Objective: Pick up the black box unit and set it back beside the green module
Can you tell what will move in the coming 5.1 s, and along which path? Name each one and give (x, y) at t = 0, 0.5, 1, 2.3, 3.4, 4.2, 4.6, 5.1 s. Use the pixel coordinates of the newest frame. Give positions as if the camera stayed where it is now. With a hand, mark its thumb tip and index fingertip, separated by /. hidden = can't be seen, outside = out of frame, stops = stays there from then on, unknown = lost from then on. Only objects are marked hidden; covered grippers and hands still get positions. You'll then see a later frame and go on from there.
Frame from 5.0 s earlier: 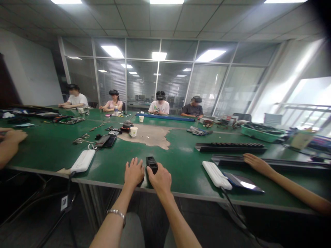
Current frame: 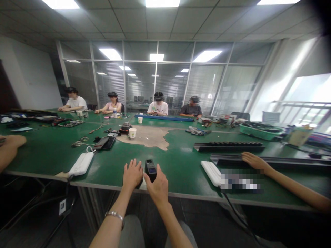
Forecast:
black box-shaped device shell: (151, 169) (151, 170) (152, 160) (164, 167) (151, 161) (151, 168) stops
right hand: (148, 174)/(158, 166) (147, 175)/(159, 166) (150, 165)/(156, 160) (163, 172)/(174, 165) (149, 164)/(154, 162) (149, 171)/(156, 168) (148, 174)/(159, 166) (149, 171)/(154, 168)

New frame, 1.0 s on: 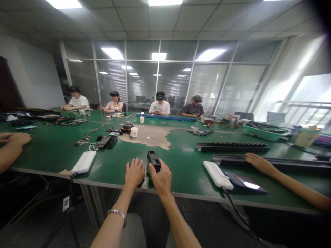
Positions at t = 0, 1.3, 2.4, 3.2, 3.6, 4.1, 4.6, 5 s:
black box-shaped device shell: (154, 160) (166, 167) (153, 160) (153, 167) (153, 168) (153, 167) (163, 155) (166, 165)
right hand: (152, 164)/(157, 159) (165, 171)/(176, 164) (151, 163)/(156, 161) (151, 171)/(158, 168) (150, 173)/(161, 166) (151, 171)/(156, 168) (162, 160)/(167, 155) (165, 168)/(170, 163)

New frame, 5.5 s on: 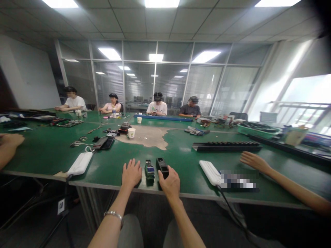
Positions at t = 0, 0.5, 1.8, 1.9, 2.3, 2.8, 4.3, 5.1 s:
black box-shaped device shell: (162, 167) (162, 168) (151, 161) (150, 163) (150, 168) (150, 168) (164, 165) (164, 166)
right hand: (161, 171)/(169, 166) (161, 170)/(171, 164) (149, 163)/(154, 163) (149, 164)/(154, 164) (148, 172)/(155, 167) (148, 171)/(156, 167) (163, 169)/(167, 165) (162, 170)/(173, 163)

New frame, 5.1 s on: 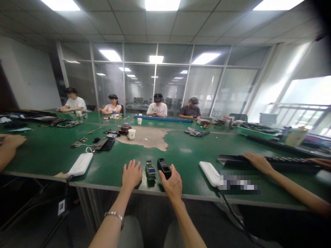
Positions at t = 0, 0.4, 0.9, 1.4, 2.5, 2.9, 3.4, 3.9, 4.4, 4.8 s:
black box-shaped device shell: (164, 167) (164, 167) (152, 161) (152, 165) (152, 169) (152, 169) (151, 168) (152, 168) (159, 157) (164, 165)
left hand: (141, 168)/(140, 162) (141, 168)/(140, 162) (141, 168)/(140, 163) (141, 168)/(140, 162) (141, 172)/(141, 167) (134, 163)/(134, 169) (134, 160)/(132, 170) (141, 166)/(138, 173) (139, 168)/(140, 168) (139, 168)/(141, 169)
right hand: (162, 171)/(173, 164) (164, 170)/(169, 166) (152, 164)/(157, 160) (150, 168)/(154, 165) (149, 174)/(157, 168) (149, 173)/(157, 169) (149, 173)/(157, 167) (149, 171)/(155, 166) (160, 161)/(163, 157) (164, 167)/(168, 164)

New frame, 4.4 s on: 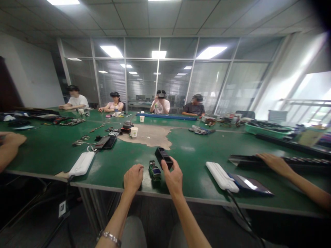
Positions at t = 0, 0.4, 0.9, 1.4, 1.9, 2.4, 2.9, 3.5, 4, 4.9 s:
black box-shaped device shell: (163, 158) (168, 166) (168, 168) (168, 169) (168, 165) (157, 164) (154, 169) (155, 170) (156, 170) (170, 160)
left hand: (142, 169)/(143, 168) (142, 169)/(144, 170) (142, 168)/(143, 170) (141, 165)/(140, 171) (142, 166)/(140, 174) (141, 166)/(140, 174) (141, 166)/(139, 174) (142, 165)/(141, 172) (141, 160)/(142, 170) (141, 161)/(142, 170)
right hand: (164, 162)/(168, 157) (169, 169)/(173, 165) (167, 172)/(174, 166) (166, 172)/(177, 165) (168, 169)/(172, 165) (155, 167)/(161, 163) (153, 172)/(160, 167) (152, 173)/(162, 165) (153, 173)/(161, 166) (170, 163)/(175, 158)

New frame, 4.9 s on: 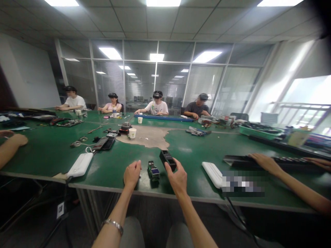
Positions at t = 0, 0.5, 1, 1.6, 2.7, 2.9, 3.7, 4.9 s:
black box-shaped device shell: (168, 160) (167, 167) (167, 168) (168, 167) (154, 169) (154, 169) (154, 170) (166, 168)
right hand: (167, 163)/(172, 158) (167, 170)/(171, 165) (166, 172)/(175, 165) (167, 170)/(171, 166) (153, 173)/(159, 167) (151, 175)/(161, 166) (153, 174)/(158, 169) (166, 171)/(170, 167)

